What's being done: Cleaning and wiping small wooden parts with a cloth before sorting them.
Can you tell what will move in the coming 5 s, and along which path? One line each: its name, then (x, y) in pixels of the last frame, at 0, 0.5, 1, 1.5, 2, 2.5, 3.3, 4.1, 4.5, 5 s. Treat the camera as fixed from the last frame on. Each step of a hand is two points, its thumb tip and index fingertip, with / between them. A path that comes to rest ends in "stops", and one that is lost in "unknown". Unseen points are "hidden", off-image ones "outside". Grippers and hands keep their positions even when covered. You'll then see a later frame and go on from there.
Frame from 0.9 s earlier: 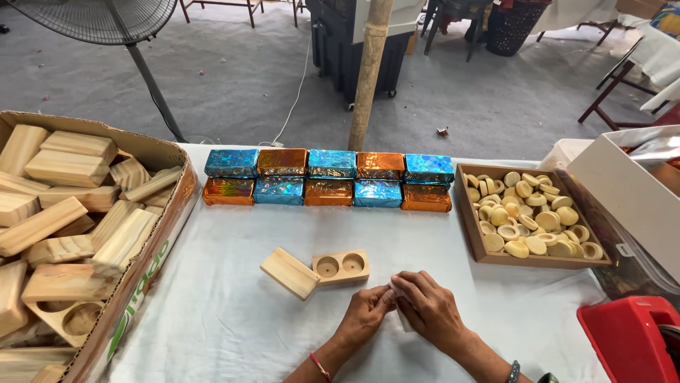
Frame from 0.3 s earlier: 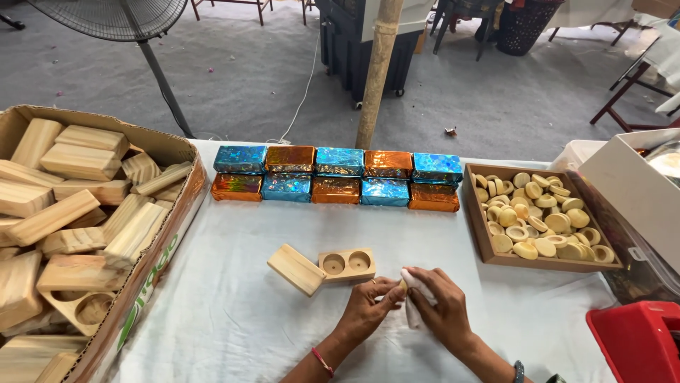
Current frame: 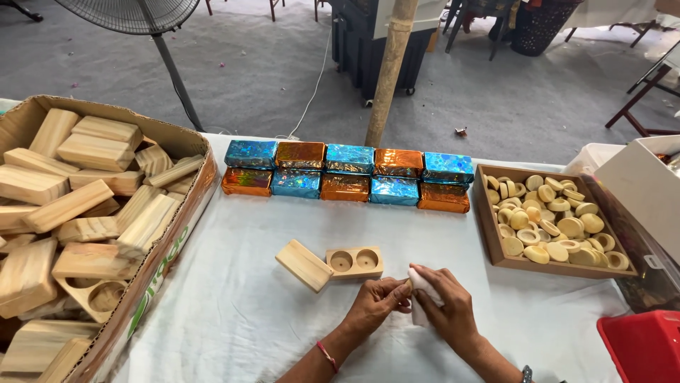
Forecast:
small round wooden cap: (409, 284) (409, 287) (411, 286) (411, 288) (394, 274) (404, 275) (407, 291) (407, 290) (394, 276) (400, 276)
white wiping cloth: (420, 295) (419, 295) (421, 295) (421, 297) (417, 295) (424, 317) (419, 301) (418, 298) (419, 296) (417, 316)
left hand: (408, 285)/(418, 292) (406, 284)/(417, 292) (408, 286)/(418, 290) (407, 288)/(417, 286) (385, 270)/(399, 263) (402, 283)/(407, 262) (412, 293)/(417, 288) (410, 292)/(417, 287) (390, 274)/(403, 280) (399, 283)/(405, 271)
right hand: (415, 290)/(414, 264) (417, 290)/(416, 268) (417, 290)/(416, 266) (417, 292)/(414, 268) (415, 290)/(416, 269) (413, 294)/(402, 289) (415, 295)/(413, 271) (414, 295)/(412, 273) (414, 293)/(415, 272) (407, 299)/(399, 288)

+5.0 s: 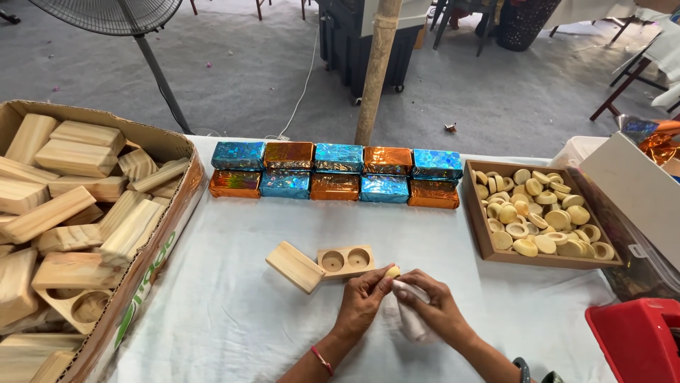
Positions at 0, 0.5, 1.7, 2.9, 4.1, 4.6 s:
small round wooden cap: (392, 272) (398, 287) (392, 275) (391, 271) (389, 276) (337, 255)
white wiping cloth: (410, 311) (408, 297) (406, 313) (402, 298) (404, 315) (395, 313)
left hand: (391, 278)/(396, 266) (401, 290)/(403, 286) (394, 282)/(396, 271) (388, 276)/(392, 276) (386, 276)/(388, 261) (332, 253)/(332, 244)
right hand: (399, 295)/(391, 284) (404, 290)/(402, 271) (396, 295)/(394, 282) (401, 292)/(397, 273) (399, 295)/(394, 303) (386, 302)/(386, 301)

